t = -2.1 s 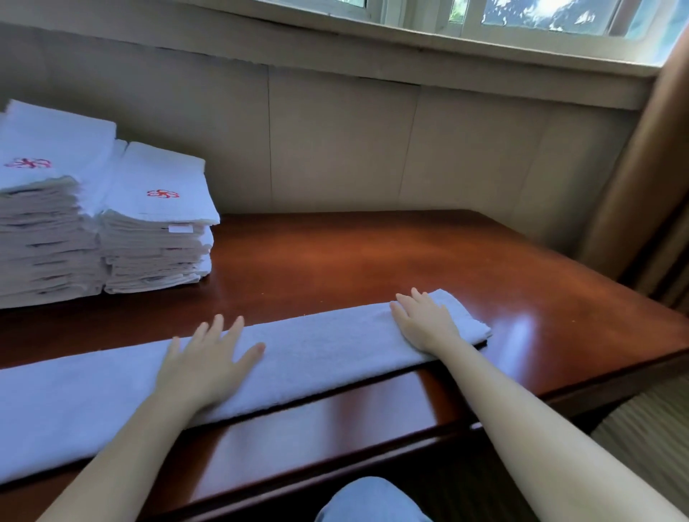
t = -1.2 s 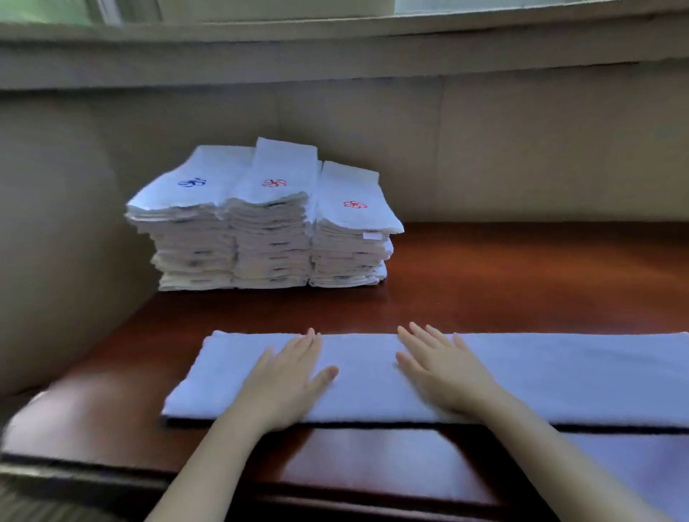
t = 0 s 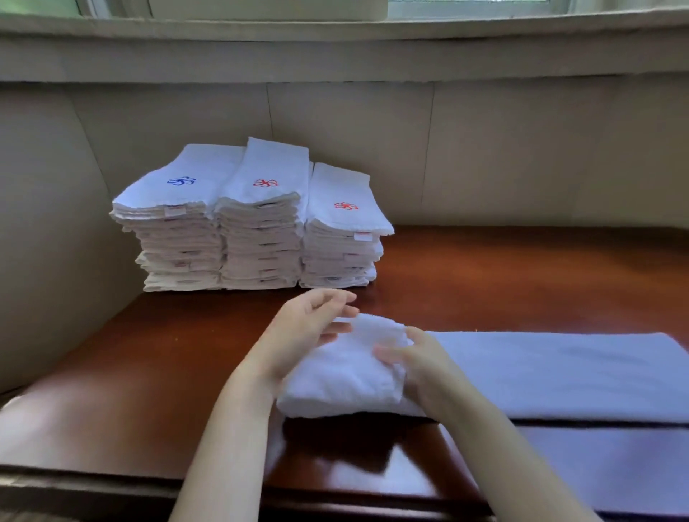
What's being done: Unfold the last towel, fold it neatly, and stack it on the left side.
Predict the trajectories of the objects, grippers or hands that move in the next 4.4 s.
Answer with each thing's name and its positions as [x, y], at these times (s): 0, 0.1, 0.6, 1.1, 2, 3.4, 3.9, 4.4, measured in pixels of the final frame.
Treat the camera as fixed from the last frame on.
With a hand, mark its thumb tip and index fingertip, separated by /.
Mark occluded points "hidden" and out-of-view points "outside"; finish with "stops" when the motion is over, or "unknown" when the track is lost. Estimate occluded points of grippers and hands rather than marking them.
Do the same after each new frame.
white towel with red flower logo: [463, 376] [468, 374] [493, 372] [510, 343] [488, 362] [480, 352] [485, 350] [508, 351]
left hand: [347, 293]/[359, 297] [317, 287]/[329, 287] [380, 329]/[338, 307] [409, 335]/[357, 321] [399, 342]/[366, 329] [381, 320]/[364, 301] [419, 326]/[393, 305] [405, 307]/[409, 326]
right hand: [371, 348]/[362, 346] [387, 351]/[385, 344] [440, 330]/[439, 329] [583, 280]/[569, 276] [602, 349]/[606, 338] [580, 347]/[574, 328] [579, 346]/[572, 328] [418, 362]/[423, 312]

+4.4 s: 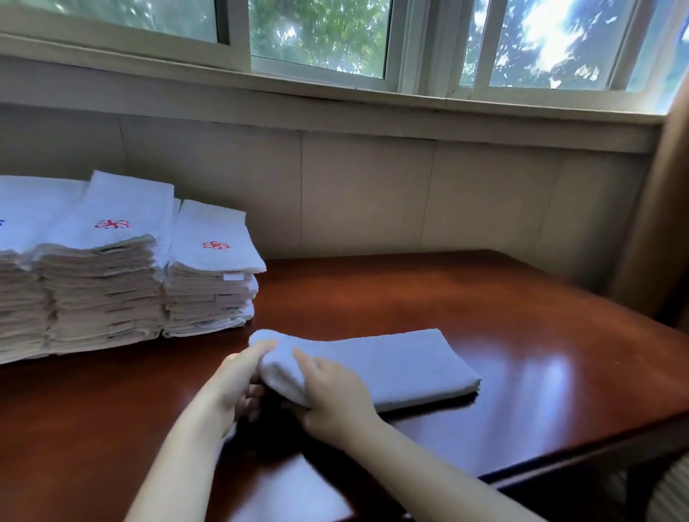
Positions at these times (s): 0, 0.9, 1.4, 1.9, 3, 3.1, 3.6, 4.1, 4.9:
white towel with red flower logo: [366, 368] [336, 388] [332, 385] [342, 384] [302, 363] [288, 333] [208, 202] [204, 210] [210, 224]
left hand: [274, 343]/[279, 361] [266, 377]/[261, 383] [261, 384]/[253, 375] [262, 385]/[257, 381] [254, 437]/[274, 374] [236, 412]/[255, 350] [181, 216]/[180, 215] [181, 234]/[186, 230] [197, 217]/[196, 212]
right hand: [291, 395]/[294, 345] [438, 357]/[445, 341] [415, 340]/[411, 325] [377, 345]/[380, 326] [333, 342]/[341, 301] [319, 312]/[330, 268] [225, 203]/[228, 199] [221, 219]/[215, 200] [232, 215]/[237, 227]

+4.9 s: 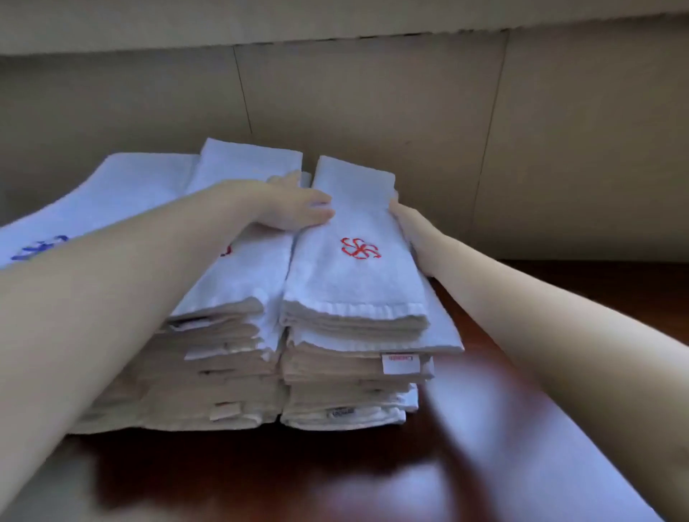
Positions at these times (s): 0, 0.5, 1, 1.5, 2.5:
white towel with red flower logo: [353, 231] [348, 235] [348, 224] [344, 216] [344, 216]
left hand: [332, 213]/[330, 200] [317, 190]/[313, 178] [306, 205]/[310, 197] [271, 190]/[267, 176] [207, 187]/[200, 182]
right hand: [382, 202]/[385, 216] [360, 196]/[375, 201] [332, 194]/[354, 161] [289, 226]/[295, 209] [229, 208]/[250, 188]

